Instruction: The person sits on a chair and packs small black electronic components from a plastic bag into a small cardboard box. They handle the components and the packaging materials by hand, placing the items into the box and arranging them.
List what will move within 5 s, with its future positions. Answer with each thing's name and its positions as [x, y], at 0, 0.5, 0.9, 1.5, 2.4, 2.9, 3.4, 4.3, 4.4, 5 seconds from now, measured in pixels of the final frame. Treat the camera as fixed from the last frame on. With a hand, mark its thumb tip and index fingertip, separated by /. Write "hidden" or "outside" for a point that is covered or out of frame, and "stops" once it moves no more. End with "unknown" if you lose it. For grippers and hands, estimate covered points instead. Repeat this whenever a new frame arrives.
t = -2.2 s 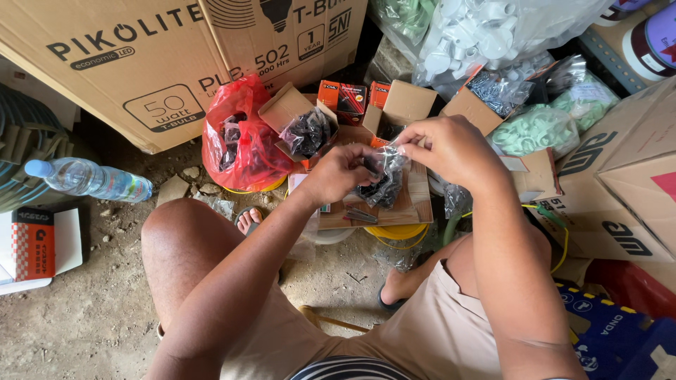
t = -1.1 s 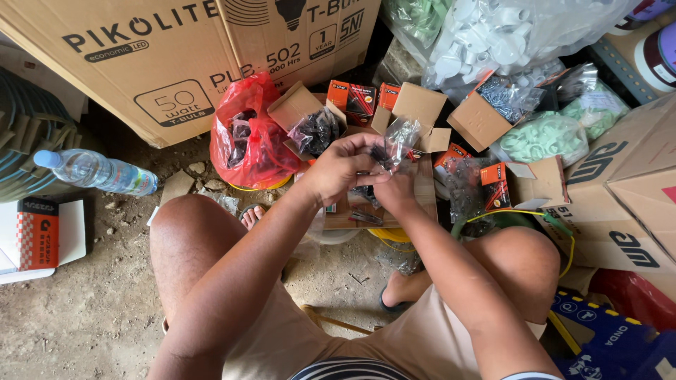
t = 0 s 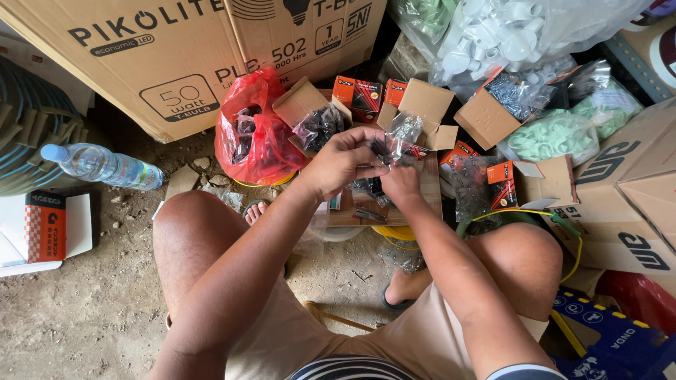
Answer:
small clear plastic bag of black screws: [394, 141] [391, 141] [391, 143] [393, 145] [397, 155] [402, 156] [406, 158] [408, 162] stops
left hand: [377, 157]/[390, 139] [374, 156]/[386, 136] [377, 156]/[387, 139] [379, 157]/[388, 145] [388, 165]/[399, 144] [394, 173]/[405, 139] [399, 178]/[411, 145] [401, 186]/[413, 170] [398, 183]/[409, 170] [406, 183]/[410, 166]
right hand: [385, 170]/[390, 175] [394, 162]/[394, 163] [427, 118]/[421, 116] [422, 139]/[420, 134] [419, 139]/[413, 133] [413, 153]/[404, 148] [413, 160]/[404, 154] [424, 160]/[430, 164] [429, 158]/[436, 163] [435, 159]/[437, 153]

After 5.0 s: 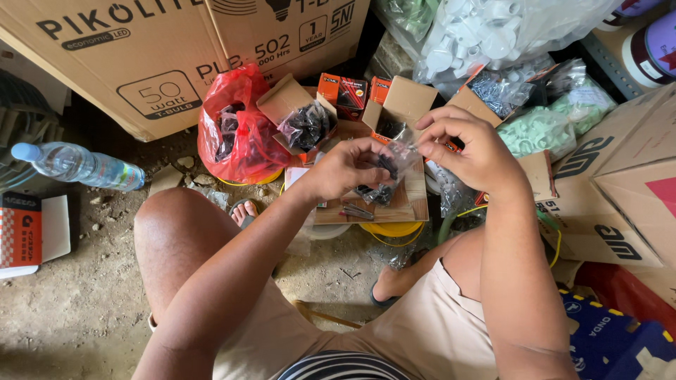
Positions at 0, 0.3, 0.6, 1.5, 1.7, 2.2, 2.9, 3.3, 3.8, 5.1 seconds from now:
small clear plastic bag of black screws: [393, 158] [390, 161] [386, 162] [361, 127] [351, 127] [348, 126] [351, 128] [352, 129] [368, 131] [382, 162]
left hand: [389, 178]/[393, 162] [384, 180]/[389, 164] [384, 186]/[391, 164] [344, 147]/[364, 129] [333, 144]/[356, 126] [331, 143]/[353, 124] [335, 143]/[355, 127] [337, 145]/[358, 127] [351, 146]/[369, 129] [376, 182]/[385, 163]
right hand: [416, 153]/[418, 148] [398, 174]/[394, 145] [408, 166]/[410, 160] [363, 183]/[365, 178] [360, 186]/[365, 183] [363, 182]/[367, 179] [373, 173]/[376, 169] [372, 173]/[376, 168] [393, 138]/[389, 133] [415, 157]/[410, 151]

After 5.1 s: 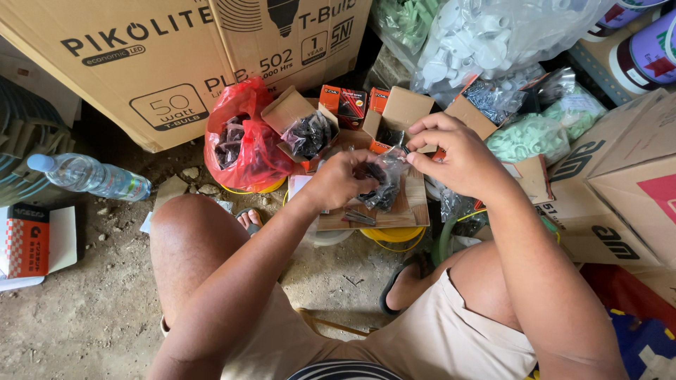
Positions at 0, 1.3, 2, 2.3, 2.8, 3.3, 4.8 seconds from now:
small clear plastic bag of black screws: [382, 166] [387, 174] [386, 178] [386, 174] [384, 170] [384, 168] [359, 148]
left hand: [377, 185]/[385, 167] [384, 191]/[392, 167] [388, 196]/[395, 173] [388, 197]/[395, 175] [386, 191]/[390, 169] [388, 188]/[392, 164] [349, 166]/[360, 148]
right hand: [414, 159]/[409, 154] [413, 164]/[411, 159] [408, 168]/[403, 166] [410, 168]/[401, 169] [401, 179]/[399, 155] [395, 182]/[400, 162] [374, 184]/[374, 186]

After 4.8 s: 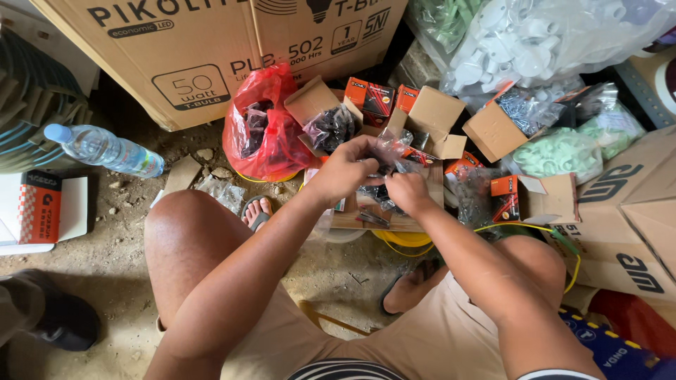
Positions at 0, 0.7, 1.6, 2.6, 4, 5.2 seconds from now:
left hand: [377, 167]/[390, 148] [372, 165]/[388, 146] [375, 166]/[390, 150] [385, 174]/[400, 160] [391, 176]/[401, 158] [377, 164]/[383, 142]
right hand: [394, 183]/[393, 186] [401, 183]/[401, 187] [418, 139]/[415, 133] [420, 137]/[412, 136] [414, 163]/[412, 158] [391, 184]/[390, 180]

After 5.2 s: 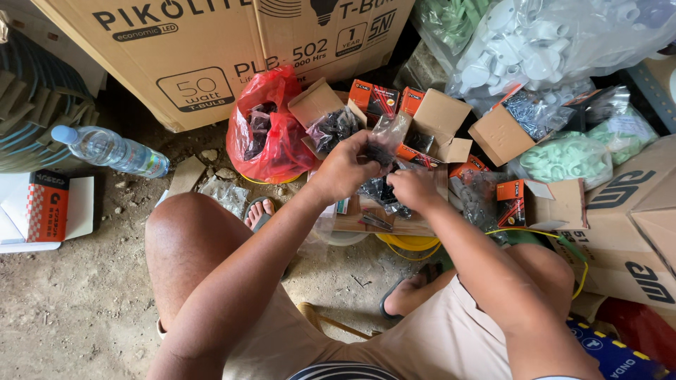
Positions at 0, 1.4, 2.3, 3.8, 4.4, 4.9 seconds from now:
small clear plastic bag of black screws: [383, 144] [385, 147] [393, 165] [395, 173] stops
left hand: [379, 167]/[386, 146] [376, 168]/[388, 154] [383, 177]/[393, 169] [399, 195]/[402, 183] [400, 199]/[405, 187] [401, 198]/[409, 179]
right hand: [394, 186]/[393, 183] [419, 129]/[416, 124] [419, 158]/[417, 154] [413, 169]/[412, 168] [415, 182]/[413, 175] [422, 177]/[419, 173]

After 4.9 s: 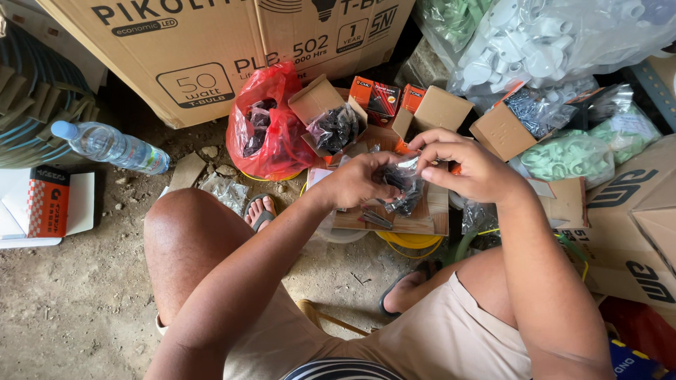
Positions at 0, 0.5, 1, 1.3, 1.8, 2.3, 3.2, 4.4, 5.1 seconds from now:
small clear plastic bag of black screws: [398, 172] [396, 170] [393, 147] [391, 146] [390, 148] [390, 149] [393, 159] [395, 169] [395, 161]
left hand: [400, 196]/[408, 178] [394, 187]/[400, 169] [388, 171]/[393, 149] [385, 171]/[394, 151] [381, 171]/[394, 150] [379, 170]/[393, 151] [382, 177]/[395, 160] [386, 186]/[400, 172] [386, 181]/[399, 162]
right hand: [420, 176]/[418, 171] [426, 156]/[415, 155] [388, 199]/[389, 195] [387, 194]/[391, 194] [384, 200]/[386, 194] [388, 192]/[391, 195] [449, 115]/[447, 110] [414, 153]/[413, 148] [418, 153]/[416, 136]

